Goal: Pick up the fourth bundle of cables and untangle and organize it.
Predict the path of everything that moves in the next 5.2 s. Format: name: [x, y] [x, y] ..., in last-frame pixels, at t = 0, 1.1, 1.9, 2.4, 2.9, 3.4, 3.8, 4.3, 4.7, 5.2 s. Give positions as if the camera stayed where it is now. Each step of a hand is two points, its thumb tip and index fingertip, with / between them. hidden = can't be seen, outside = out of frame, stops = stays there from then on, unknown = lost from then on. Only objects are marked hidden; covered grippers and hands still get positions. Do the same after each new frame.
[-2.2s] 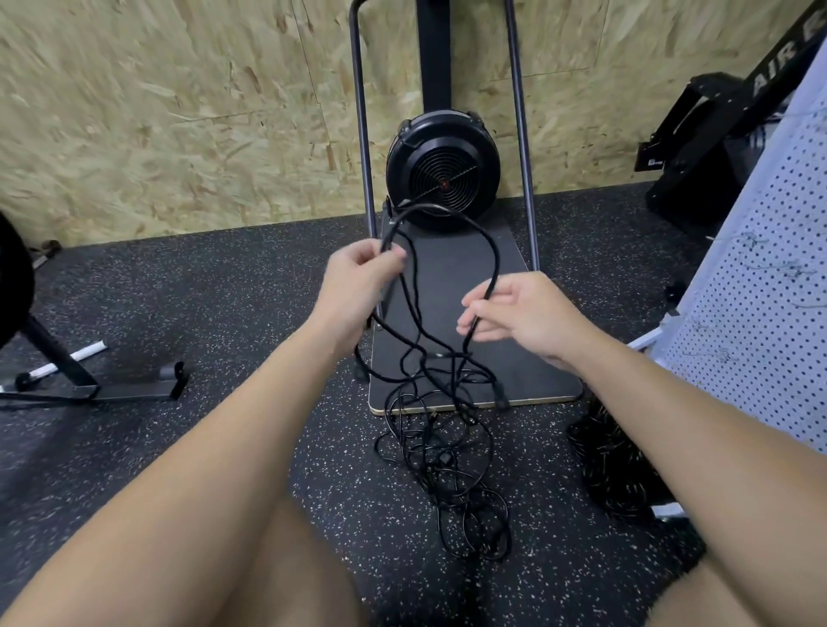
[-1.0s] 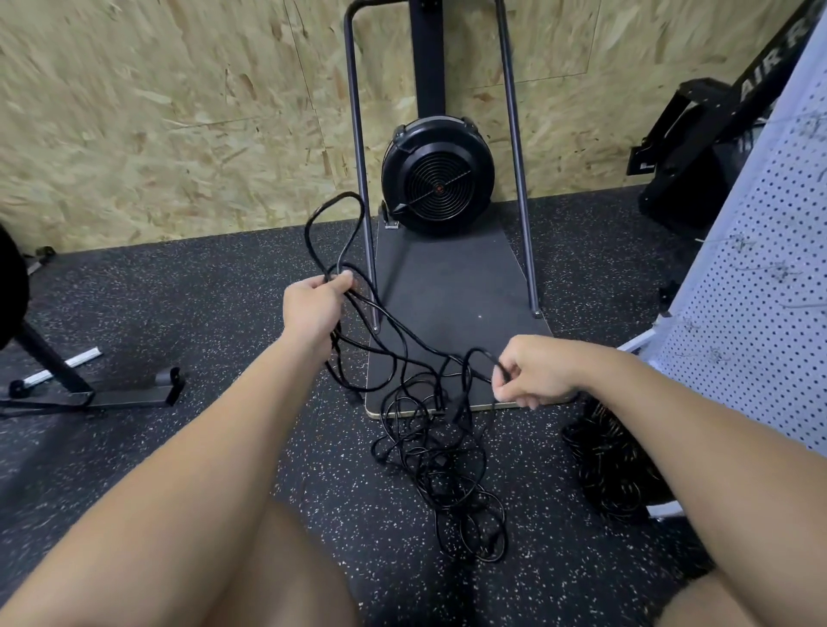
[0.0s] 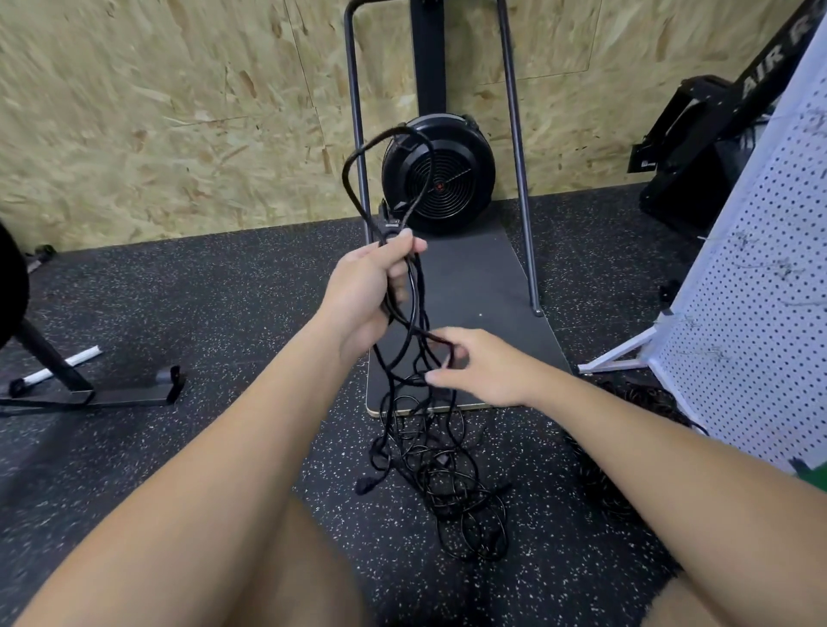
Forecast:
long black power cable: [411, 330] [379, 345] [437, 357] [440, 278] [433, 338] [453, 345] [467, 351] [476, 344] [484, 336] [477, 338]
left hand: [411, 238]/[422, 252] [319, 243]/[330, 250] [447, 297]/[460, 318] [430, 161]/[437, 201] [416, 249]/[420, 257] [459, 262]/[458, 254] [459, 289]/[453, 312] [463, 285]/[480, 303] [507, 307]/[491, 346] [478, 283]/[474, 316]
right hand: [427, 376]/[424, 339] [482, 352]/[483, 382] [524, 225]/[511, 242] [543, 171]/[527, 186] [527, 277]/[522, 260] [479, 288]/[464, 275] [501, 253]/[491, 263] [528, 237]/[520, 238] [534, 216]/[527, 230] [551, 201]/[510, 232]

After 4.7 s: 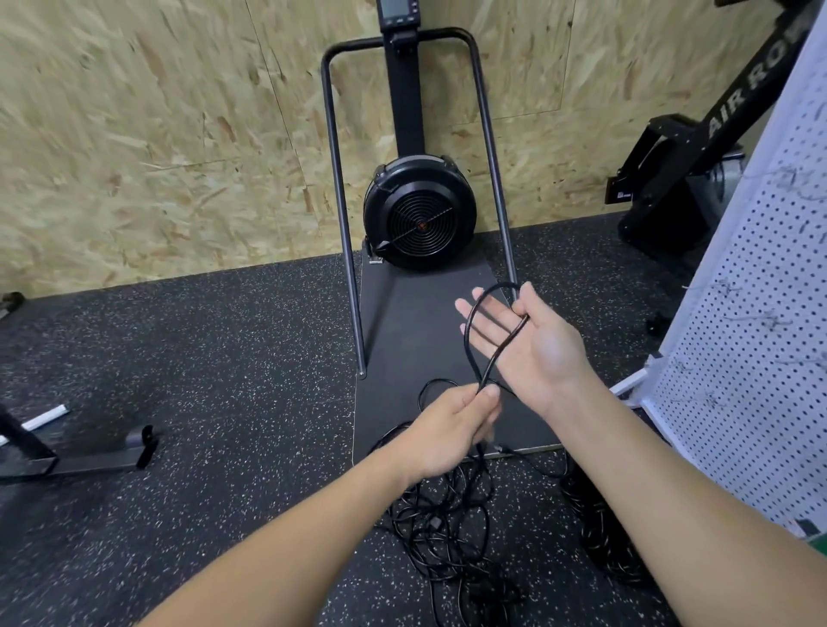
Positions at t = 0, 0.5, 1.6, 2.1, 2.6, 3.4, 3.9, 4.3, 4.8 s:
long black power cable: [472, 420] [464, 421] [446, 408] [442, 401] [463, 413] [465, 419] [402, 402] [379, 385] [422, 398]
left hand: [495, 387]/[480, 429] [463, 360]/[460, 398] [464, 377]/[451, 370] [421, 331]/[442, 350] [475, 388]/[482, 402] [486, 387]/[460, 431] [390, 308]/[385, 352] [344, 287]/[344, 330] [422, 349]/[441, 383]
right hand: [517, 288]/[511, 306] [534, 273]/[494, 303] [451, 338]/[457, 370] [476, 350]/[474, 363] [496, 325]/[503, 307] [488, 313]/[478, 316] [426, 407]/[422, 425] [447, 432]/[467, 457] [460, 349]/[468, 378]

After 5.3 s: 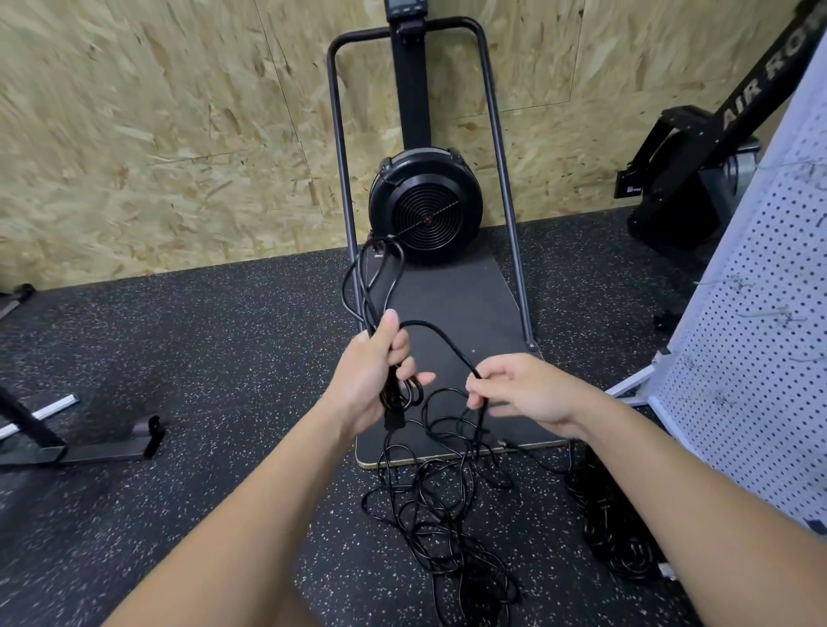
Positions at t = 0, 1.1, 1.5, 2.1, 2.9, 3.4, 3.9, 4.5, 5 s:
long black power cable: [407, 381] [418, 371] [377, 363] [428, 386] [380, 349] [421, 366] [461, 387] [415, 338] [358, 301]
left hand: [397, 313]/[399, 349] [420, 309]/[429, 344] [346, 285]/[364, 307] [440, 348]/[463, 371] [372, 294]/[385, 324] [454, 352]/[440, 365] [493, 372]/[487, 396] [430, 300]/[433, 321] [362, 263]/[372, 283]
right hand: [470, 384]/[472, 399] [491, 334]/[482, 340] [449, 402]/[449, 447] [432, 363]/[445, 375] [478, 410]/[483, 427] [476, 316]/[461, 344] [491, 307]/[470, 314] [454, 370]/[433, 355] [472, 380]/[473, 403]

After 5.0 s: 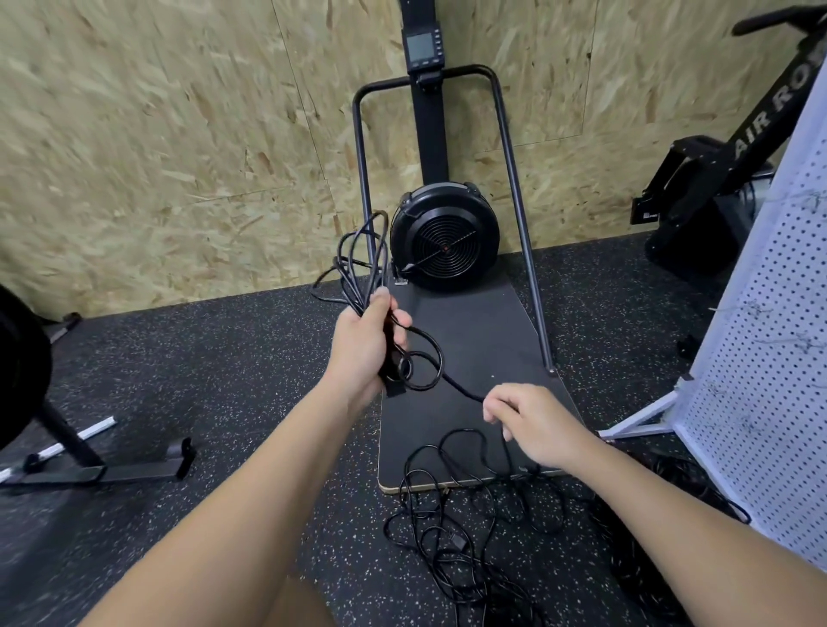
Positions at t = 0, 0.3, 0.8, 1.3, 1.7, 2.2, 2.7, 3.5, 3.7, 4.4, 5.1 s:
long black power cable: [385, 330] [363, 296] [395, 270] [370, 301] [412, 356] [438, 381] [400, 347] [472, 393] [457, 391] [379, 351] [444, 384]
left hand: [389, 295]/[398, 313] [358, 256]/[366, 271] [398, 232]/[406, 247] [369, 268]/[376, 287] [442, 324]/[416, 350] [470, 386]/[466, 373] [420, 344]/[414, 340] [498, 404]/[493, 432] [478, 388]/[468, 420] [378, 325]/[389, 335] [461, 376]/[461, 412]
right hand: [492, 404]/[493, 426] [500, 444]/[496, 452] [413, 387]/[412, 387] [456, 372]/[471, 390] [454, 348]/[453, 356] [461, 376]/[474, 362] [478, 416]/[497, 432] [524, 303]/[509, 314] [509, 311]/[504, 328] [462, 449]/[468, 462] [461, 390]/[475, 417]

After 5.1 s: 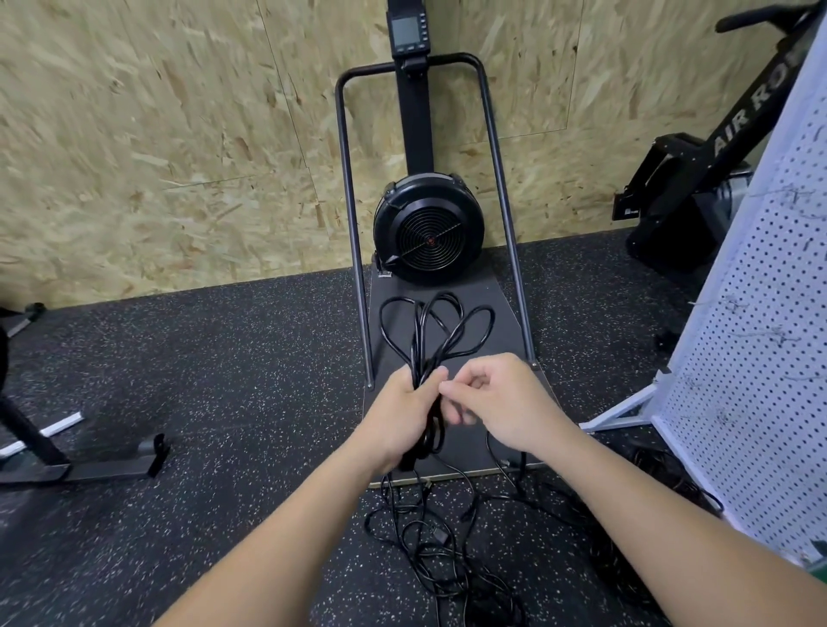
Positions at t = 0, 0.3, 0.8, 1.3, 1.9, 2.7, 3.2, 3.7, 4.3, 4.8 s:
long black power cable: [426, 378] [402, 356] [405, 365] [457, 391] [415, 361] [401, 344] [341, 330] [353, 336] [339, 326] [280, 340]
left hand: [443, 370]/[444, 406] [419, 342]/[423, 348] [426, 355]/[411, 371] [491, 397]/[504, 395] [451, 365]/[442, 373] [428, 344]/[434, 349] [353, 315]/[359, 320] [371, 318]/[377, 323] [340, 297]/[349, 316] [276, 309]/[287, 325]
right hand: [444, 384]/[458, 411] [451, 409]/[474, 435] [478, 335]/[470, 347] [489, 311]/[480, 314] [441, 358]/[461, 368] [508, 376]/[491, 374] [552, 419]/[538, 411] [431, 434]/[432, 450] [467, 475]/[475, 474] [492, 435]/[492, 431]

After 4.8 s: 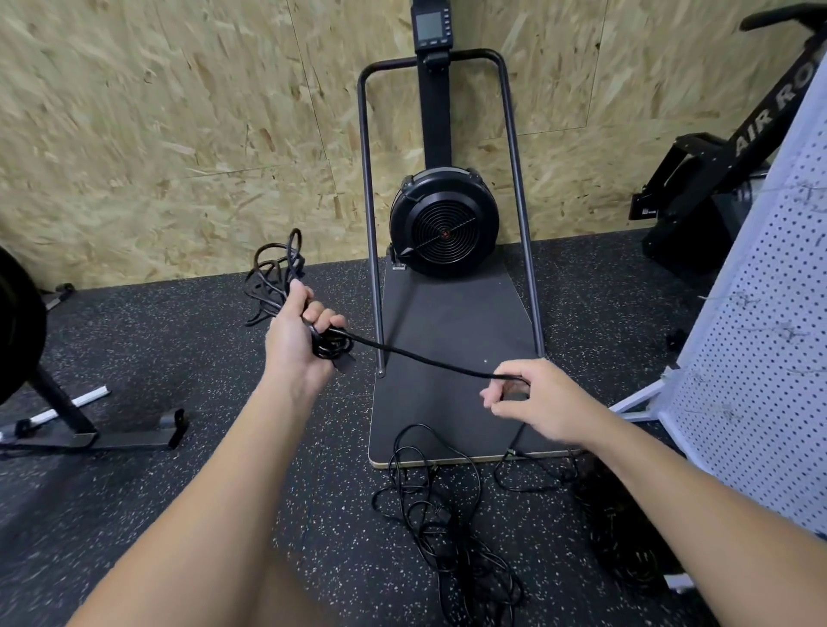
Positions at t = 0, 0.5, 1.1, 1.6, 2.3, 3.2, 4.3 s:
long black power cable: [304, 310] [344, 329] [446, 369] [463, 378] [422, 334] [406, 337] [388, 327]
left hand: [301, 283]/[311, 297] [365, 307]/[349, 329] [489, 393]/[461, 391] [492, 383]/[508, 398] [444, 313]/[433, 346] [429, 321]/[423, 340] [409, 315]/[399, 349]
right hand: [498, 410]/[499, 405] [504, 341]/[491, 353] [484, 321]/[467, 333] [522, 290]/[509, 306] [483, 324]/[471, 327] [471, 349]/[487, 377] [483, 374]/[477, 375]

